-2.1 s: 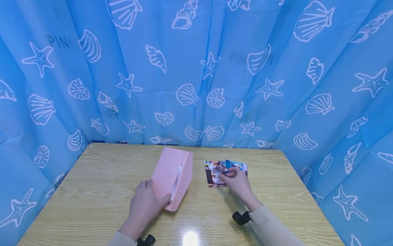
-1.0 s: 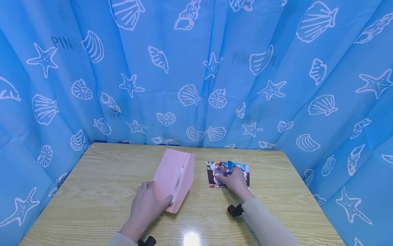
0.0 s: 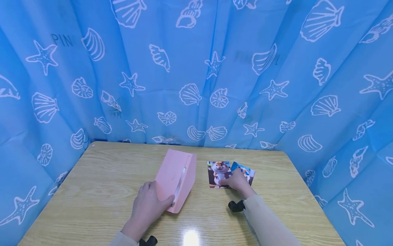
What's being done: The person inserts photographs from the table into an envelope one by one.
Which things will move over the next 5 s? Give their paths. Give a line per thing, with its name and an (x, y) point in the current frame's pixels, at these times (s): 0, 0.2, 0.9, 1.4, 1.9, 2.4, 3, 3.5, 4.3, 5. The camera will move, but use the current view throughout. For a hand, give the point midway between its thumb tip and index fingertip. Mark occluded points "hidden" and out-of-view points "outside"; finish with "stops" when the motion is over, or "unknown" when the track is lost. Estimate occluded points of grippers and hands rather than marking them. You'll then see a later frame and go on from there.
photo of a white and orange animal: (219, 174) (219, 175) (221, 173) (216, 163) (214, 152) (205, 158) (202, 164) (198, 170) (191, 180) (187, 180)
right hand: (229, 178) (229, 180) (234, 175) (229, 167) (225, 160) (216, 166) (213, 170) (210, 176) (201, 186) (200, 174)

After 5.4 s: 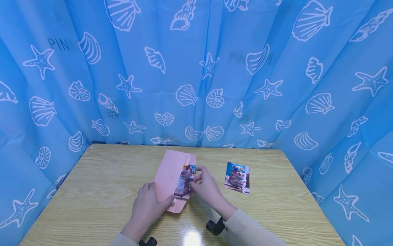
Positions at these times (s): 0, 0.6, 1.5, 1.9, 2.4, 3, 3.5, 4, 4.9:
photo of a white and orange animal: (185, 182) (184, 184) (183, 184) (182, 184) (180, 185) stops
right hand: (196, 176) (194, 180) (189, 182) (187, 183) (187, 183) (202, 174) (213, 171) (222, 168) (240, 168)

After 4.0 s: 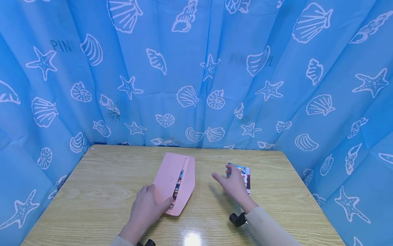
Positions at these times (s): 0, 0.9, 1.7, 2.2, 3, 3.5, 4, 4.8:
blue photo of an animal in sunglasses: (239, 178) (238, 178) (233, 178) (233, 178) (234, 180) (234, 181) (228, 183) (220, 173)
right hand: (223, 169) (241, 169) (237, 176) (241, 176) (245, 179) (244, 180) (239, 179) (234, 172)

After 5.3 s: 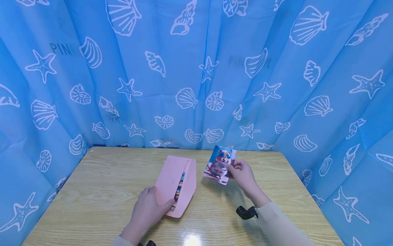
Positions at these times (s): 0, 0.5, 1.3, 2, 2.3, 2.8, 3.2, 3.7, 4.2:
blue photo of an animal in sunglasses: (220, 165) (219, 161) (208, 166) (197, 175) (192, 181) (190, 181) (188, 183) (184, 187) (184, 185)
right hand: (234, 166) (231, 164) (220, 168) (210, 175) (206, 179) (205, 174) (202, 177) (194, 184) (190, 186)

